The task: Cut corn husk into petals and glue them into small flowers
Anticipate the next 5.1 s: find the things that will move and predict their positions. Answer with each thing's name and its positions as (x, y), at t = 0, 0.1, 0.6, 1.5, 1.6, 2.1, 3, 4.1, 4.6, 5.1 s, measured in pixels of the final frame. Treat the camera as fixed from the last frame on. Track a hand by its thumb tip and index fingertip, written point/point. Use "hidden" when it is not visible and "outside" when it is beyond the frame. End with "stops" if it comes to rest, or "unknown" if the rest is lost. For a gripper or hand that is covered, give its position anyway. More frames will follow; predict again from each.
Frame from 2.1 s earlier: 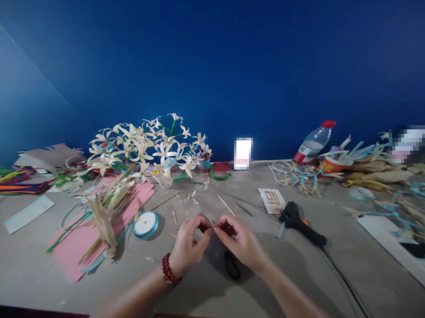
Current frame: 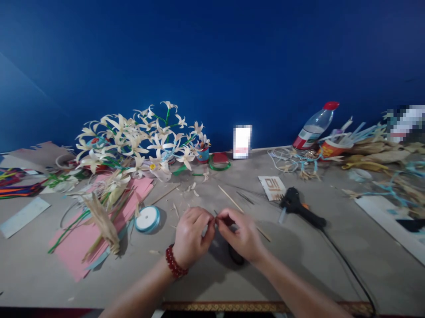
small corn husk petal: (216, 220) (216, 221) (214, 220) (210, 221) (214, 218) (209, 221) (212, 222) (213, 232) (215, 228) (214, 225)
left hand: (212, 224)/(217, 228) (212, 224)/(216, 229) (211, 222)/(212, 228) (208, 221)/(209, 227) (209, 222)/(211, 227) (207, 222)/(208, 228) (208, 223)/(209, 230) (213, 230)/(209, 233) (213, 229)/(212, 230) (212, 227)/(213, 226)
right hand: (218, 222)/(217, 224) (221, 220)/(220, 223) (218, 222)/(216, 224) (225, 216)/(223, 214) (218, 223)/(216, 219) (228, 212)/(227, 213) (226, 216)/(225, 218) (216, 226)/(219, 230) (216, 223)/(219, 228) (218, 220)/(220, 225)

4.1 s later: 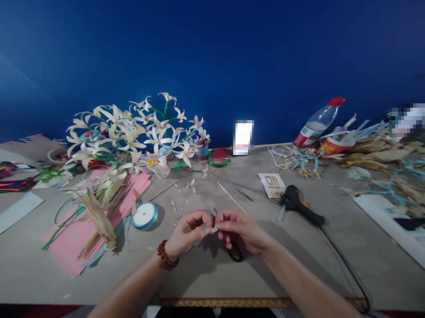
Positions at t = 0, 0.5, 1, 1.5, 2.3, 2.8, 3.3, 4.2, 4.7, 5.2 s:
small corn husk petal: (212, 231) (215, 226) (214, 223) (217, 218) (215, 221) (214, 219) (213, 220) (212, 218) (211, 224) (213, 220)
left hand: (213, 229)/(209, 231) (213, 227)/(212, 228) (212, 226)/(213, 224) (212, 228)/(214, 213) (211, 224)/(214, 227) (210, 223)/(211, 226) (208, 222)/(209, 227) (206, 218)/(208, 222) (209, 217)/(209, 223) (210, 216)/(209, 222)
right hand: (216, 225)/(218, 228) (216, 221)/(218, 226) (218, 218)/(220, 223) (220, 214)/(222, 218) (218, 224)/(217, 226) (218, 222)/(215, 221) (217, 224)/(216, 220) (226, 219)/(220, 213) (218, 226)/(217, 226) (218, 223)/(215, 214)

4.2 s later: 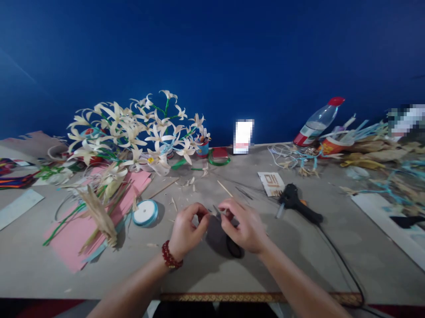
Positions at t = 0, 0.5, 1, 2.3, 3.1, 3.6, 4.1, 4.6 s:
small corn husk petal: (212, 215) (211, 221) (213, 217) (214, 218) (214, 217) (204, 216) (191, 205) (211, 223)
left hand: (206, 215)/(208, 219) (209, 214)/(209, 220) (210, 213)/(209, 219) (210, 219)/(213, 222) (211, 222)/(215, 220) (202, 216)/(206, 217) (193, 206)/(195, 213) (210, 219)/(212, 223)
right hand: (225, 216)/(219, 210) (217, 223)/(217, 223) (218, 220)/(215, 211) (218, 220)/(217, 222) (218, 219)/(218, 225) (223, 215)/(223, 220) (227, 212)/(225, 216) (222, 226)/(212, 220)

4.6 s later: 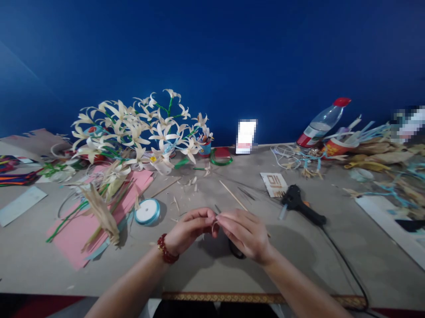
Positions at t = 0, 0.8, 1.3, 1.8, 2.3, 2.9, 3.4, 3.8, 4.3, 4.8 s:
small corn husk petal: (214, 223) (219, 220) (189, 182) (197, 173) hidden hidden hidden hidden hidden hidden
thin corn husk scrap: hidden hidden hidden hidden hidden hidden hidden (231, 239) (188, 214) (203, 248)
left hand: (214, 219)/(215, 223) (217, 222)/(217, 225) (187, 184)/(189, 185) (196, 178)/(197, 181) (175, 198)/(178, 198) (153, 225)/(157, 226) (166, 243)/(168, 244) (218, 234)/(215, 232) (186, 214)/(190, 210) (183, 214)/(192, 204)
right hand: (225, 226)/(215, 221) (223, 210)/(226, 216) (214, 228)/(216, 232) (215, 226)/(218, 229) (225, 219)/(223, 214) (225, 217)/(219, 214) (219, 218)/(217, 217) (219, 227)/(216, 228) (220, 216)/(218, 217) (225, 209)/(222, 210)

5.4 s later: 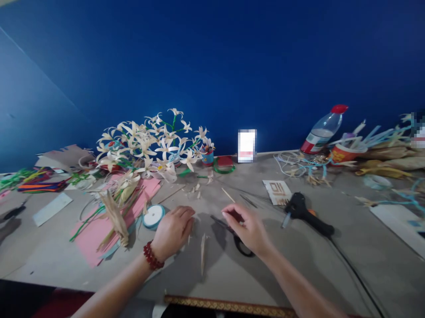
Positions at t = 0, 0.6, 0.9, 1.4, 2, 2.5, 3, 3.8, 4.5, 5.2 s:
left hand: (196, 224)/(201, 217) (199, 243)/(195, 211) (195, 247)/(188, 215) (186, 257)/(184, 225) (190, 268)/(186, 233) (100, 290)/(104, 277) unknown
right hand: (224, 215)/(222, 217) (223, 217)/(222, 220) (224, 217)/(223, 218) (224, 217)/(222, 219) (221, 220)/(220, 221) (219, 225)/(218, 227) (220, 221)/(220, 226) (215, 224)/(220, 226) (216, 228)/(219, 229) (221, 226)/(224, 228)

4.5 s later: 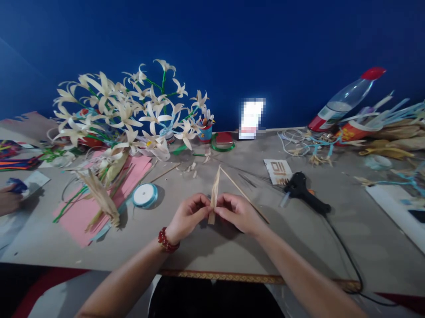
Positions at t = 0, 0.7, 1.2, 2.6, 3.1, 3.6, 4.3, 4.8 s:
long pointed corn husk strip: (214, 195) (217, 195) (257, 168) (231, 185) (225, 180) (232, 182) (233, 182) (223, 191)
wooden skewer: (244, 194) (244, 194) (244, 194) (244, 194) (236, 182) (214, 196) (215, 198) (216, 200)
left hand: (213, 206)/(210, 210) (214, 209)/(209, 212) (144, 188)/(143, 191) (220, 201)/(216, 204) (218, 198)/(215, 201) (220, 201)/(217, 204) (216, 203)/(216, 207) (218, 206)/(218, 209)
right hand: (214, 209)/(217, 210) (219, 207)/(222, 209) (249, 178)/(251, 183) (228, 194)/(226, 187) (244, 189)/(242, 191) (220, 200)/(221, 208) (217, 201)/(221, 217) (221, 203)/(228, 224)

